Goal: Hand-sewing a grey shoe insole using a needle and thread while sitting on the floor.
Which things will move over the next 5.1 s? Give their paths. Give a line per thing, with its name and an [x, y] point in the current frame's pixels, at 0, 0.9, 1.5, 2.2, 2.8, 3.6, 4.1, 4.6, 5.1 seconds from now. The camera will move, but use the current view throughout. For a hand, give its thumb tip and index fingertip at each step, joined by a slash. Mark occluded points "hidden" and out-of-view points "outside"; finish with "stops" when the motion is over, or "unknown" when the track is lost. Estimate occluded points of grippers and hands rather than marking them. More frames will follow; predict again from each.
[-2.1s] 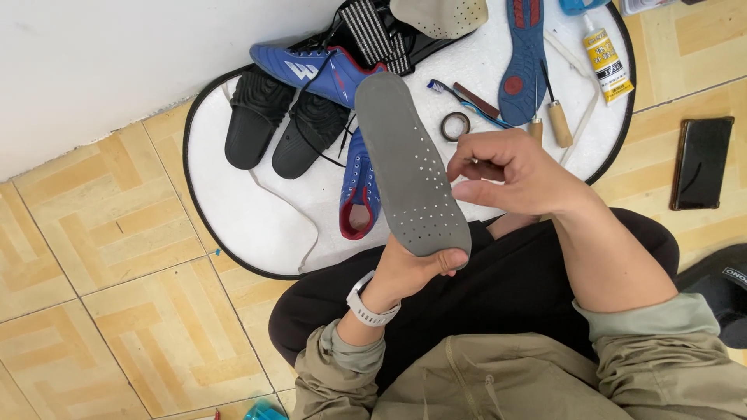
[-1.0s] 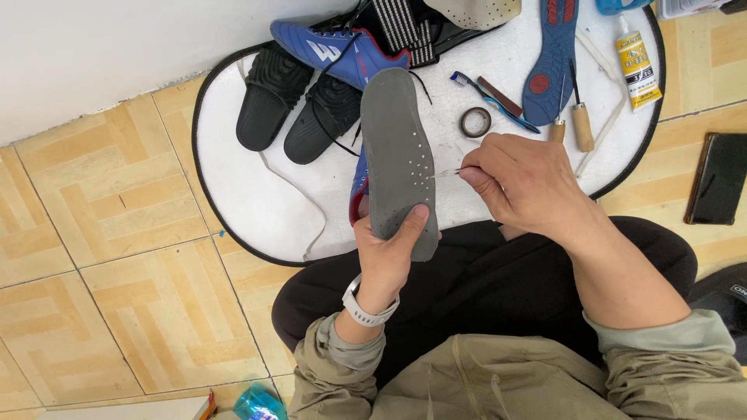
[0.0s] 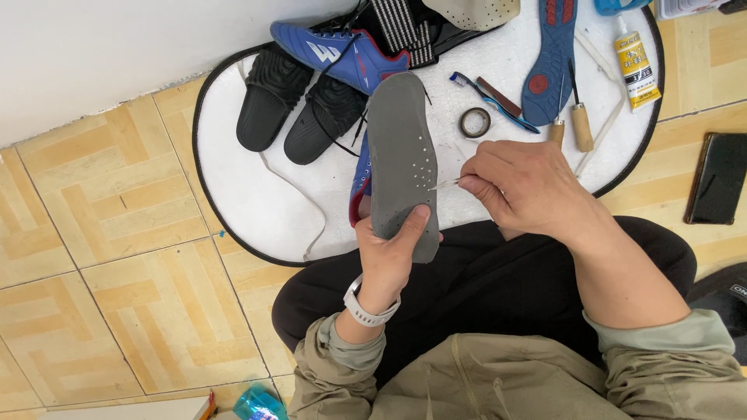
grey perforated insole: [403, 166] [398, 166] [407, 191] [408, 175] [392, 172] [394, 174] stops
thin metal needle tool: [446, 184] [451, 173] [458, 184] [467, 177] [440, 185] [445, 177] [446, 184] stops
left hand: [429, 207]/[429, 216] [430, 205]/[430, 216] [424, 207]/[429, 214] [442, 215]/[444, 196] [429, 198]/[418, 189] [430, 201]/[421, 194] stops
right hand: [459, 174]/[468, 180] [464, 167]/[470, 172] [468, 173]/[470, 182] [440, 171]/[438, 185] [448, 179]/[459, 184] [455, 170]/[462, 178] [455, 174]/[463, 186] [455, 173]/[466, 186] [457, 171]/[470, 186]

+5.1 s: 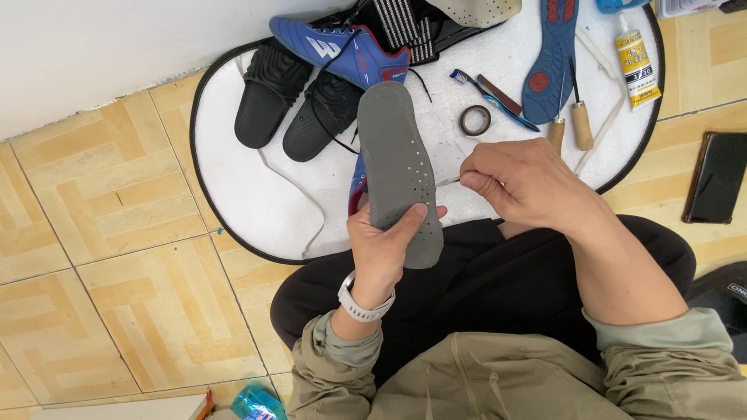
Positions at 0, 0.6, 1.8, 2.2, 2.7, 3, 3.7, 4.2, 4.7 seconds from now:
grey perforated insole: [399, 174] [400, 176] [409, 176] [410, 178] [423, 181] [413, 197] [403, 196] stops
left hand: [434, 200]/[426, 192] [435, 202]/[427, 192] [441, 205]/[434, 198] [441, 205]/[435, 201] [454, 212]/[449, 198] [449, 213]/[443, 196] [434, 203]/[435, 202] stops
right hand: [458, 169]/[471, 184] [461, 163]/[472, 179] [458, 170]/[470, 187] [458, 163]/[469, 180] [449, 176]/[453, 178] [429, 195]/[440, 210] [450, 176]/[459, 180] [451, 174]/[459, 178] [457, 167]/[462, 174]

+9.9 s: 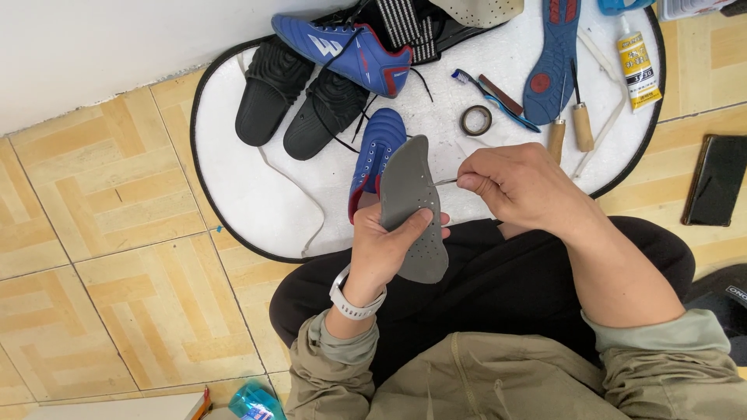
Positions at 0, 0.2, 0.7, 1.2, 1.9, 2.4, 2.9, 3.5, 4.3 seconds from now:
thin metal needle tool: [447, 182] [447, 180] [447, 184] [447, 180] [449, 178] [448, 182] [448, 179] [450, 170] [466, 175]
left hand: [438, 206]/[440, 208] [437, 206]/[442, 209] [439, 207]/[442, 208] [436, 208]/[443, 209] [435, 209]/[442, 211] [433, 209]/[440, 211] [431, 209]/[442, 213] [433, 190]/[438, 191] [444, 203]/[445, 201]
right hand: [459, 171]/[461, 182] [460, 171]/[462, 181] [457, 174]/[462, 184] [457, 171]/[462, 181] [461, 166]/[464, 177] [458, 172]/[463, 182] [458, 169]/[463, 179] [463, 163]/[454, 170] [439, 171]/[437, 184]

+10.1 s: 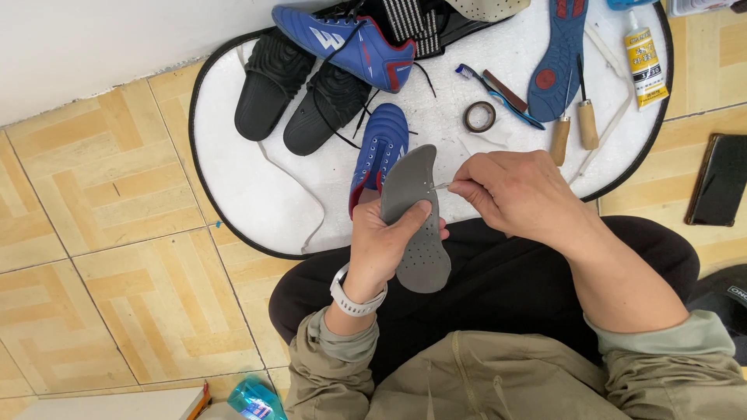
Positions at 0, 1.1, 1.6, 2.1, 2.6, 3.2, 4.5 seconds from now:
thin metal needle tool: [442, 186] [444, 185] [448, 176] [469, 174] [466, 178] [449, 195] [450, 197]
right hand: [451, 181]/[462, 180] [454, 180]/[465, 180] [457, 171]/[463, 172] [440, 168]/[440, 179] [442, 181]/[438, 187] [454, 184]/[467, 192] [454, 188]/[469, 195]

